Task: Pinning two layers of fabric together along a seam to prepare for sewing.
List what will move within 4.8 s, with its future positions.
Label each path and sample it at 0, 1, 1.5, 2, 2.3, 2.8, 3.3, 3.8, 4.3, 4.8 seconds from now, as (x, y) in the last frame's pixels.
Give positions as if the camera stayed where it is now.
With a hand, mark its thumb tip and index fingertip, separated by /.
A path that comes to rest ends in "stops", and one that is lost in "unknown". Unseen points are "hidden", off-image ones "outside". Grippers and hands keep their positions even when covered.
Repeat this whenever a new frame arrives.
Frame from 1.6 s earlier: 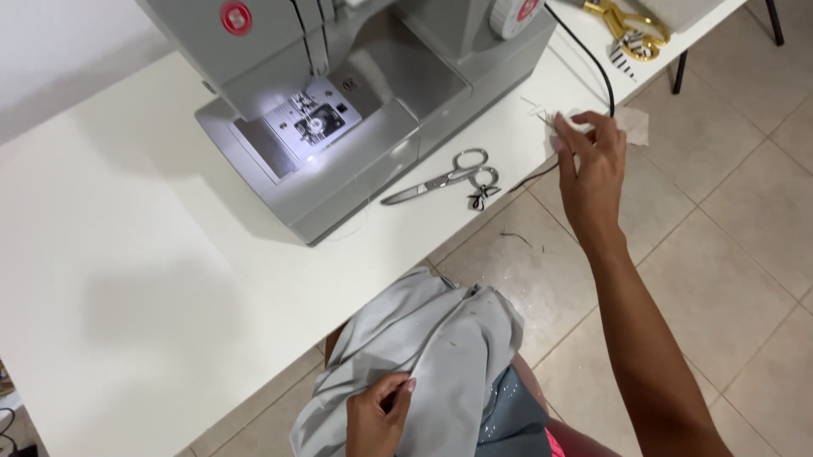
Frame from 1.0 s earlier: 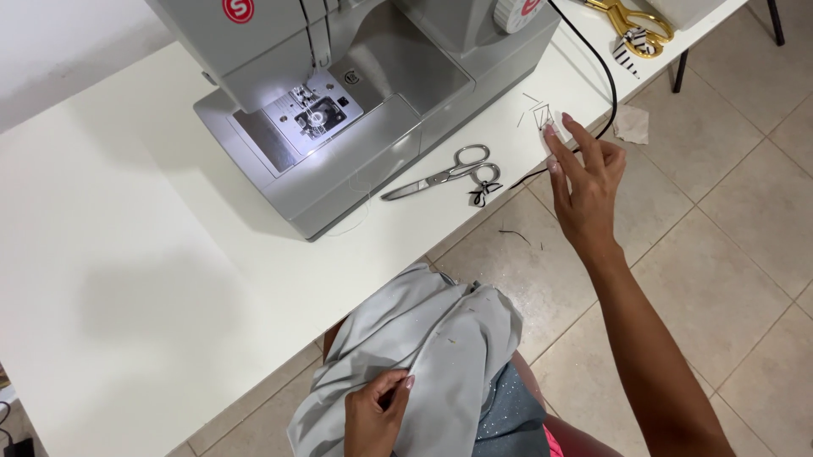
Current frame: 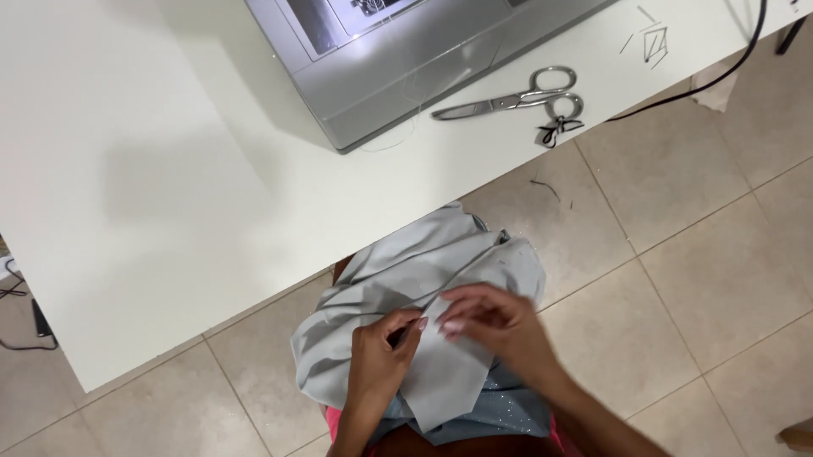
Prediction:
left hand: (425, 323)/(427, 321) (429, 327)/(433, 318) (428, 325)/(429, 313) (427, 326)/(421, 311) (423, 339)/(423, 319) (411, 337)/(409, 331) (417, 337)/(413, 334) (439, 310)/(442, 307) (438, 309)/(441, 310) (439, 309)/(441, 314)
right hand: (452, 323)/(448, 305) (432, 333)/(449, 330) (437, 339)/(438, 339) (436, 336)/(448, 335) (427, 345)/(424, 306) (432, 334)/(431, 318) (443, 320)/(437, 318) (572, 201)/(562, 188) (643, 93)/(638, 54) (619, 108)/(615, 69)

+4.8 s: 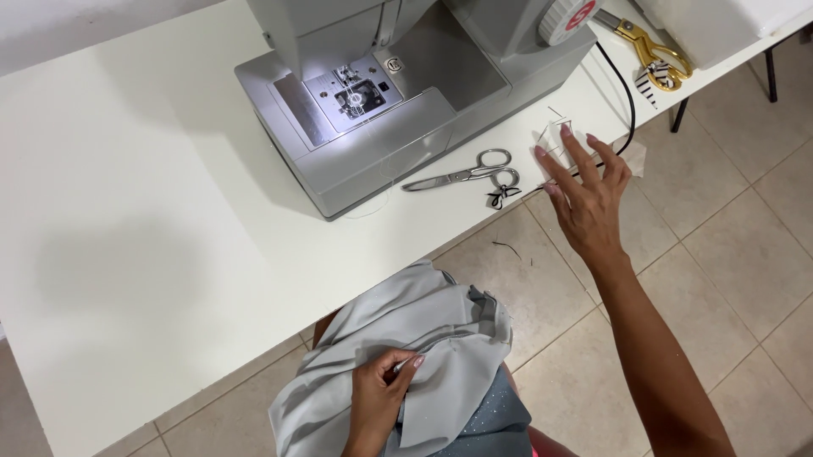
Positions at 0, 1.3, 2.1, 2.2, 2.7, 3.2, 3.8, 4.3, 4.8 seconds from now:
straight sewing pin with dark head: hidden (525, 195) (407, 347) (407, 347) (421, 359) (425, 361) (425, 352) stops
left hand: (419, 359)/(422, 364) (419, 363)/(424, 366) (401, 368)/(407, 367) (401, 368)/(407, 366) (403, 367)/(409, 371) (407, 368)/(412, 372) (412, 374)/(419, 375) (405, 371)/(411, 371) (402, 369)/(400, 368)
right hand: (547, 177)/(539, 149) (527, 188)/(532, 186) (421, 356)/(413, 346) (426, 359)/(415, 350) (432, 377)/(429, 373) (427, 376)/(425, 374) (429, 379)/(436, 358) (423, 351)/(424, 358) (419, 362)/(417, 357)

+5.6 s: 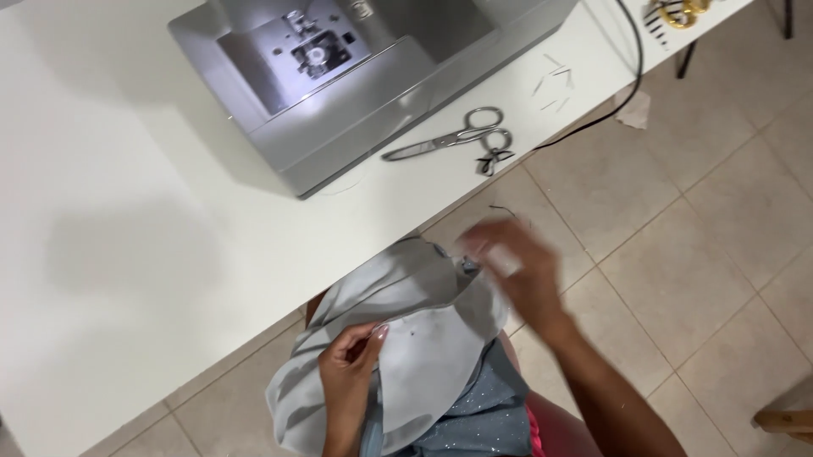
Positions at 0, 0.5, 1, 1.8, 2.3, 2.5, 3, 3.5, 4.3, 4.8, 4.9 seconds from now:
light grey and sparkly blue fabric garment: (404, 349) (400, 343) (391, 349) (391, 348) (392, 351) (392, 351) (395, 354) (397, 348) (416, 312) stops
straight sewing pin: (547, 105) (535, 118) (531, 141) (393, 345) (394, 344) (397, 344) (387, 352) hidden hidden hidden hidden
small pile of sewing pins: (556, 79) (556, 79) (556, 79) (556, 79) (556, 79) (556, 79) (556, 79) (556, 79) (548, 65) (597, 15) (609, 4)
left hand: (386, 333)/(385, 326) (383, 330)/(382, 325) (383, 329)/(382, 323) (386, 335)/(384, 328) (391, 343)/(391, 331) (395, 346)/(394, 335) (385, 341)/(383, 331) (378, 341)/(379, 335) (380, 330)/(381, 326) stops
right hand: (477, 249)/(468, 245) (536, 138)/(532, 119) (529, 143)/(534, 147) (392, 350)/(402, 359) (397, 356)/(403, 360) (395, 346)/(402, 355) (389, 357)/(398, 365) (450, 311)/(439, 301) (522, 132)/(530, 66) (572, 60)/(594, 10) (576, 49)/outside

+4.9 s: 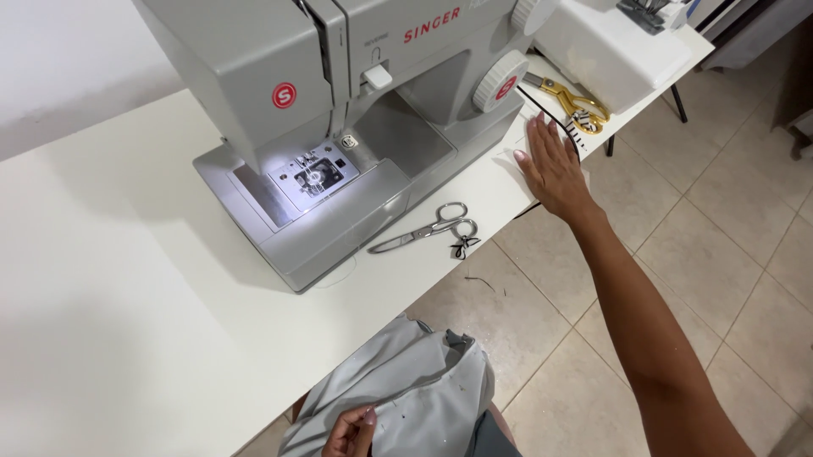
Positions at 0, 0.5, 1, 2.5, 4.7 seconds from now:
light grey and sparkly blue fabric garment: (406, 394) (407, 391) (448, 327) stops
grey Singer sewing machine: (353, 122) (353, 122) (353, 122) (400, 85) (384, 118)
silver scissors with ribbon: (431, 228) (431, 228) (431, 228) (431, 228) (481, 208)
small pile of sewing pins: (539, 119) hidden hidden hidden (591, 98)
left hand: (373, 414)/(374, 410) (374, 412)/(376, 408) (308, 372)/(278, 325) (317, 263)/(220, 259) (146, 408)/(63, 325)
right hand: (519, 154)/(532, 118) (518, 166)/(517, 131) (554, 87)/(521, 76) (505, 138)/(508, 87) (512, 195)/(492, 192)

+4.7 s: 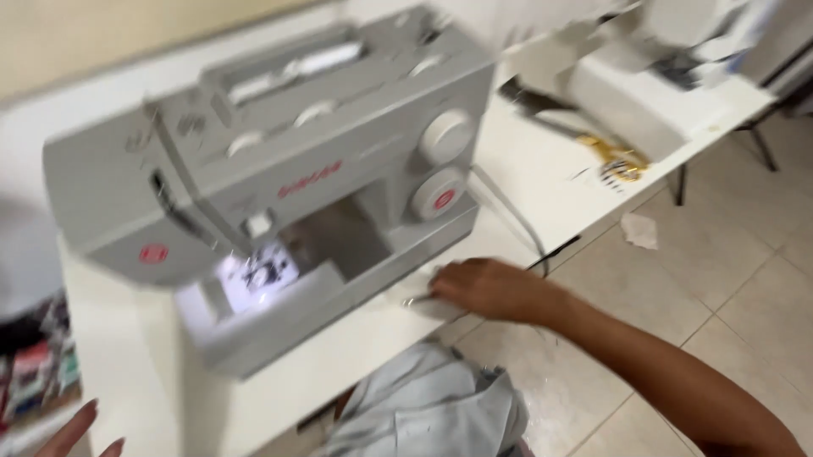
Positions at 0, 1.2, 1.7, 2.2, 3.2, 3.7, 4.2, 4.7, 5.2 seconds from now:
light grey and sparkly blue fabric garment: (429, 409) (417, 453) outside outside outside outside outside outside outside
silver scissors with ribbon: (438, 294) (514, 223) stops
left hand: outside/(44, 397) outside unknown
right hand: (462, 288)/(442, 283) (475, 415)/(456, 402) outside outside outside outside outside outside outside

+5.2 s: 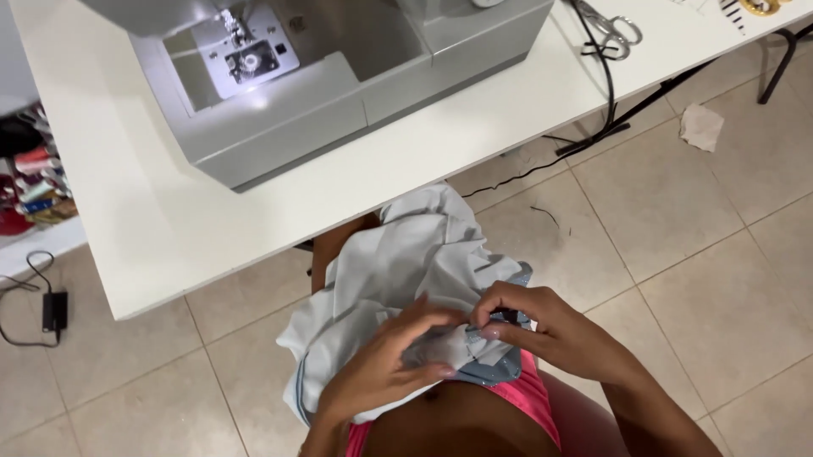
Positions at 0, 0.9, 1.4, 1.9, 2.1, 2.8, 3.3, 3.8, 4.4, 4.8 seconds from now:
light grey and sparkly blue fabric garment: (406, 298) (400, 289) (402, 285) (404, 286) (402, 284) (402, 286) (403, 284) (399, 288) (397, 284) (401, 282)
left hand: (452, 367)/(462, 324) (430, 340)/(421, 333) (405, 338)/(407, 354) (409, 352)/(412, 370) (400, 344)/(392, 376) (427, 357)/(423, 329) (426, 331)/(425, 343) (422, 318)/(425, 332) (425, 327)/(423, 343) (427, 335)/(425, 342)
right hand: (483, 326)/(478, 331) (462, 342)/(463, 309) (472, 323)/(472, 335) (470, 326)/(473, 342) (468, 326)/(474, 342) (463, 342)/(462, 296) (457, 329)/(451, 310) (485, 306)/(485, 299) (433, 333)/(436, 329) (450, 322)/(456, 320)

